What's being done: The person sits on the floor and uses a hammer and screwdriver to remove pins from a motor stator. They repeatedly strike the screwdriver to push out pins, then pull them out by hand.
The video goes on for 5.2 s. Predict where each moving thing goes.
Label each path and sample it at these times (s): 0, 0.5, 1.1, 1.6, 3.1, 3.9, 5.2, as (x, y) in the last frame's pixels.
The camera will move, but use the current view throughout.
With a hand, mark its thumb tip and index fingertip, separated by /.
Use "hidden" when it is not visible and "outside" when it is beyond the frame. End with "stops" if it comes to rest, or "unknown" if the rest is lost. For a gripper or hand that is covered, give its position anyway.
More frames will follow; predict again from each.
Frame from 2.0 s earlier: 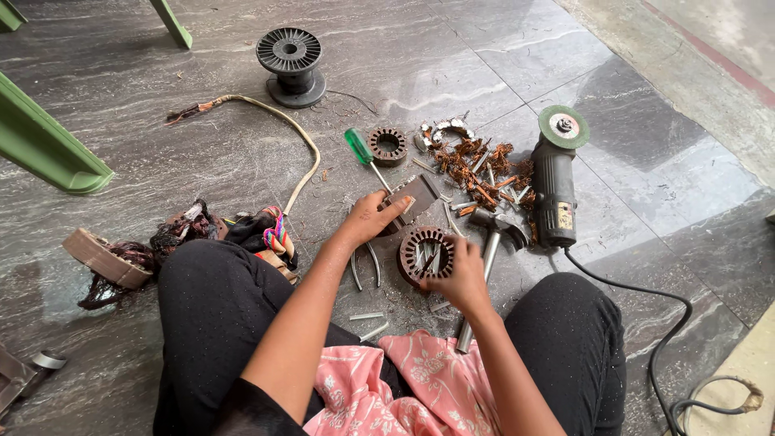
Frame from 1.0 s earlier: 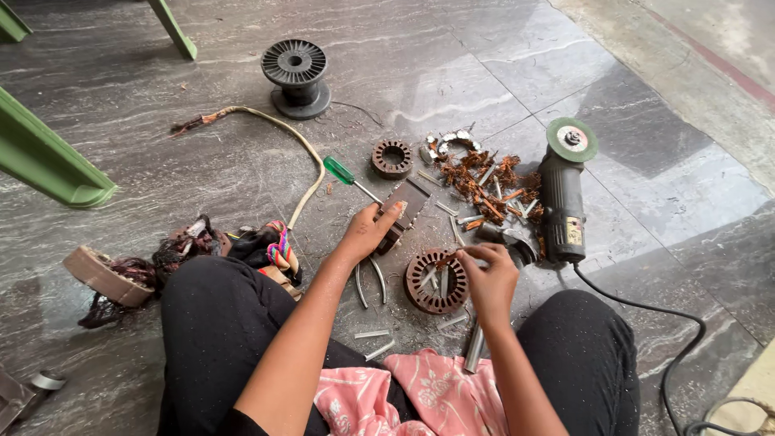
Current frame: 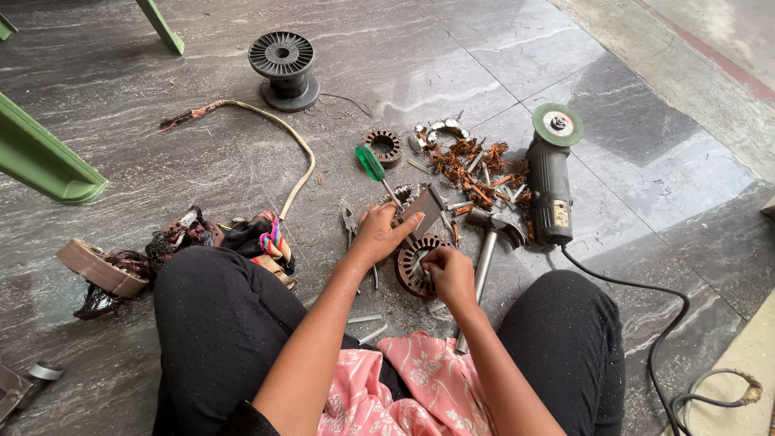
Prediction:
green-handled screwdriver: (378, 174) (387, 178) (414, 203) hidden (467, 263) (511, 247) (461, 205)
square motor stator with white pins: (415, 213) (418, 219) (414, 231) (404, 222) (412, 248) (414, 224) (410, 227)
left hand: (420, 219)/(404, 213) (425, 227)/(404, 217) (432, 256)/(414, 226) (431, 268)/(418, 241) (398, 293)/(412, 271) (427, 279)/(418, 235) (417, 281)/(416, 245)
right hand: (426, 265)/(426, 260) (425, 261)/(423, 259) (450, 247)/(450, 239) (441, 188)/(430, 209) (461, 272)/(457, 268) (536, 232)/(506, 237) (445, 194)/(444, 220)

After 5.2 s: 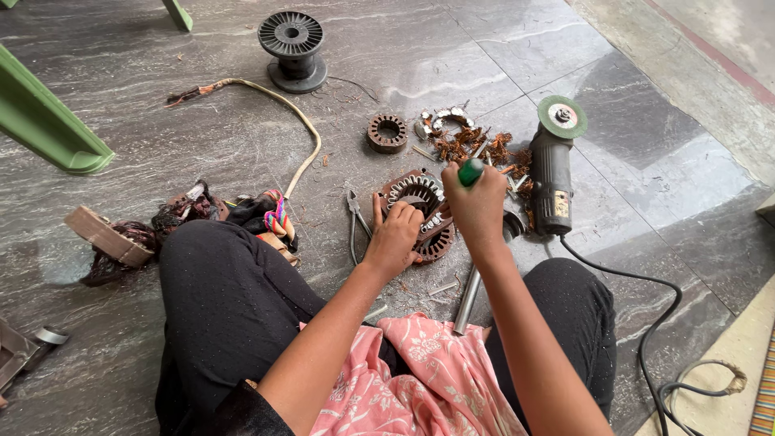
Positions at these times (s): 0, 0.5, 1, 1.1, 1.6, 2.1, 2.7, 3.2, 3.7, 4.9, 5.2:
green-handled screwdriver: (466, 178) (458, 173) (469, 170) (453, 163) (438, 174) (443, 202) (410, 140) (391, 136) (400, 136) (420, 165) (425, 168)
steel claw hammer: (476, 272) (476, 272) (476, 272) (476, 272) (514, 229) (507, 217) (508, 219) (496, 219) (489, 218) (459, 149) (478, 157)
left hand: (419, 257)/(419, 222) (435, 212)/(438, 203) (446, 205)/(448, 201) (442, 203)/(443, 199) (428, 210)/(430, 200) (421, 214)/(431, 204) (413, 178)/(419, 174) (403, 176)/(409, 173) (405, 175)/(411, 173) (410, 201)/(417, 193) (411, 204)/(419, 194)
right hand: (451, 167)/(449, 192) (440, 163)/(441, 185) (472, 209)/(481, 200) (473, 239)/(502, 233) (506, 234)/(514, 214) (494, 237)/(513, 203) (492, 235)/(510, 203) (484, 237)/(501, 206) (479, 236)/(496, 205) (483, 188)/(495, 136) (498, 194)/(510, 144)

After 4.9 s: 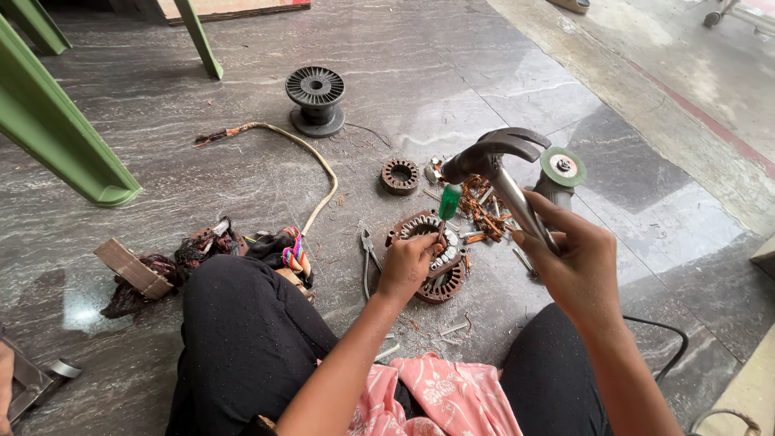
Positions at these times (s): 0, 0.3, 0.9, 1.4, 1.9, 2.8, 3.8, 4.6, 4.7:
green-handled screwdriver: (446, 212) (451, 215) (446, 234) (418, 203) (417, 195) (418, 182) (388, 155) (411, 166) (416, 170)
steel claw hammer: (524, 212) (533, 219) (574, 213) (556, 271) (517, 294) (512, 288) stops
square motor stator with white pins: (426, 245) (426, 245) (426, 245) (427, 246) (432, 244) (431, 242) (424, 212) (429, 232) (429, 234)
left hand: (435, 245)/(442, 238) (437, 248)/(444, 239) (435, 260)/(440, 250) (425, 238)/(429, 235) (429, 232)/(429, 228) (457, 239)/(421, 225) (438, 197)/(403, 199) (448, 223)/(413, 213) (449, 230)/(416, 219)
right hand: (518, 238)/(528, 192) (531, 244)/(542, 200) (566, 246)/(582, 197) (547, 288)/(556, 258) (510, 283)/(508, 281) (436, 280)/(442, 267) (487, 235)/(482, 236) (446, 289)/(449, 274) (449, 290)/(447, 276)

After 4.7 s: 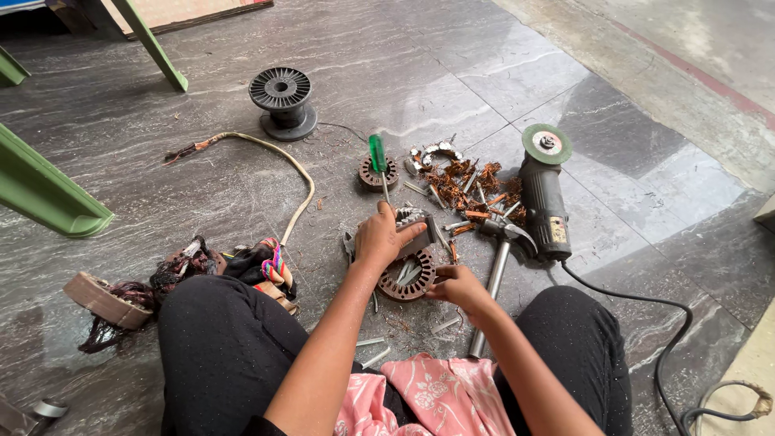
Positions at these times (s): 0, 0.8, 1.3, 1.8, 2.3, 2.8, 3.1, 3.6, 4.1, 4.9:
green-handled screwdriver: (380, 167) (412, 228) (416, 260) (416, 260) (416, 243) (418, 240) (414, 243) (411, 246) (411, 247) (424, 250)
square motor stator with white pins: (404, 233) (405, 242) (404, 255) (404, 262) (410, 270) stops
left hand: (424, 227)/(389, 218) (423, 278)/(402, 241) (409, 309)/(405, 269) (417, 307)/(407, 271) (424, 256)/(426, 247) (427, 251)/(431, 244) (425, 251)/(429, 249) (419, 253)/(428, 250) (419, 257)/(434, 240) (422, 264)/(438, 254)
right hand: (433, 288)/(431, 273) (442, 244)/(435, 259) (430, 261)/(433, 257) (428, 276)/(430, 250) stops

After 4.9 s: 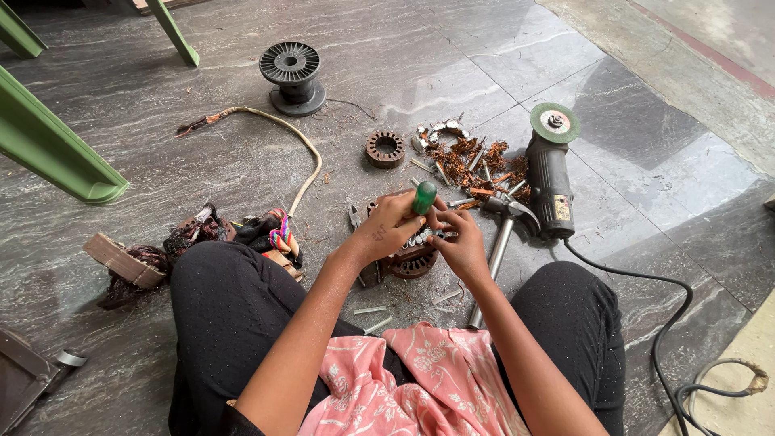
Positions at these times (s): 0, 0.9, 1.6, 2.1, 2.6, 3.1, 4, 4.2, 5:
green-handled screwdriver: (421, 207) (421, 204) (415, 199) (412, 197) (411, 195) (409, 199) (419, 206) stops
steel claw hammer: (498, 249) (498, 249) (498, 249) (498, 249) (498, 249) (498, 249) (528, 202) (524, 228) (516, 221)
left hand: (419, 219)/(435, 209) (422, 218)/(424, 207) (416, 212)/(419, 200) (416, 211)/(418, 199) (414, 209)/(415, 199) (413, 213)/(413, 204) (415, 218)/(417, 207) (416, 221)/(417, 208) (412, 223)/(414, 212)
right hand: (427, 238)/(432, 215) (414, 248)/(416, 234) (412, 248)/(418, 231) (415, 243)/(423, 211) (408, 246)/(414, 231) (436, 229)/(441, 207) (514, 211)/(516, 185) (511, 249)/(519, 198) (508, 246)/(517, 172)

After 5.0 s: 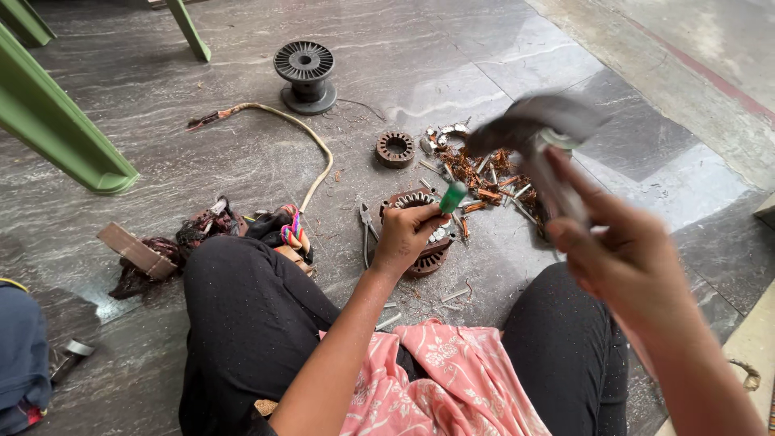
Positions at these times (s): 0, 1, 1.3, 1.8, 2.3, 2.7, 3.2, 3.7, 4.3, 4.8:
green-handled screwdriver: (448, 205) (450, 203) (453, 208) (452, 204) (454, 205) (453, 205) (451, 201) (450, 202) (447, 203) (436, 169)
steel claw hammer: (567, 212) (599, 175) (590, 193) (619, 175) (642, 164) (645, 155) (608, 161) (554, 182) (567, 185) (525, 214)
square motor stator with white pins: (418, 224) (418, 224) (418, 224) (418, 224) (418, 224) (418, 224) (418, 224) (418, 224) (423, 214) (425, 196)
left hand: (444, 218)/(446, 207) (450, 217)/(451, 208) (452, 222)/(454, 211) (452, 217)/(452, 207) (452, 221)/(452, 211) (453, 218)/(456, 208) (451, 217)/(453, 208) (449, 216)/(451, 206) (445, 261)/(435, 215) (435, 240)/(433, 189)
right hand: (557, 236)/(567, 167) (571, 208)/(586, 139) (583, 207)/(578, 138) (605, 209)/(614, 144) (632, 215)/(666, 150) (622, 201)/(628, 143) (576, 202)/(592, 164) (546, 207)/(524, 182) (554, 212)/(564, 149) (512, 223)/(518, 172)

